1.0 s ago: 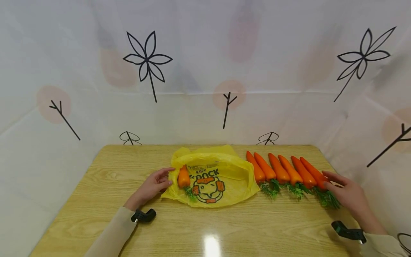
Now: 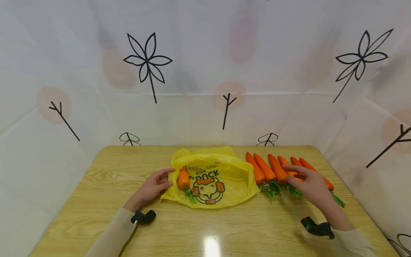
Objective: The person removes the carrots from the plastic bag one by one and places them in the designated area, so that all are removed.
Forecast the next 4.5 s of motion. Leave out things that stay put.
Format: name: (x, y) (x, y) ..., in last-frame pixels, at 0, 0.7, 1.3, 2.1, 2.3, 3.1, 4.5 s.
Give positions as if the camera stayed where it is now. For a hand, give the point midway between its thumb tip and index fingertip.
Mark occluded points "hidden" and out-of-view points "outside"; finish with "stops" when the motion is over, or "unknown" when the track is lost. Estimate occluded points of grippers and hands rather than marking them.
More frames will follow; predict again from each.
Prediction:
right hand: (291, 173) (248, 173) (219, 177) (200, 175) (197, 175) (187, 180) (184, 182)

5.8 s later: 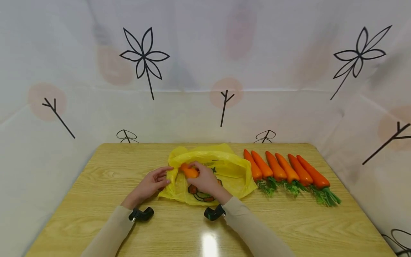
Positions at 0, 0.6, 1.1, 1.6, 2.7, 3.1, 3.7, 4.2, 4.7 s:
orange carrot with green leaves: (189, 171) (196, 171) (202, 173) (213, 177) (264, 181) (285, 180) (317, 173) (327, 171) (328, 172)
right hand: (192, 175) (199, 174) (207, 177) (220, 180) (276, 183) (299, 181) (325, 174) (338, 174) (340, 176)

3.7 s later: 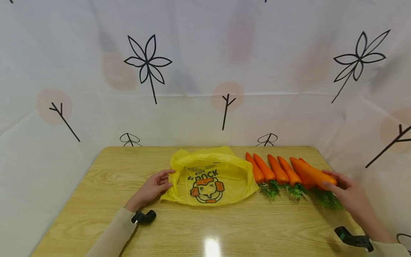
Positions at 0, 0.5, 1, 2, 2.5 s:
orange carrot with green leaves: (319, 176) (330, 174) stops
right hand: (328, 177) (341, 177) (343, 179) (345, 182) (343, 178)

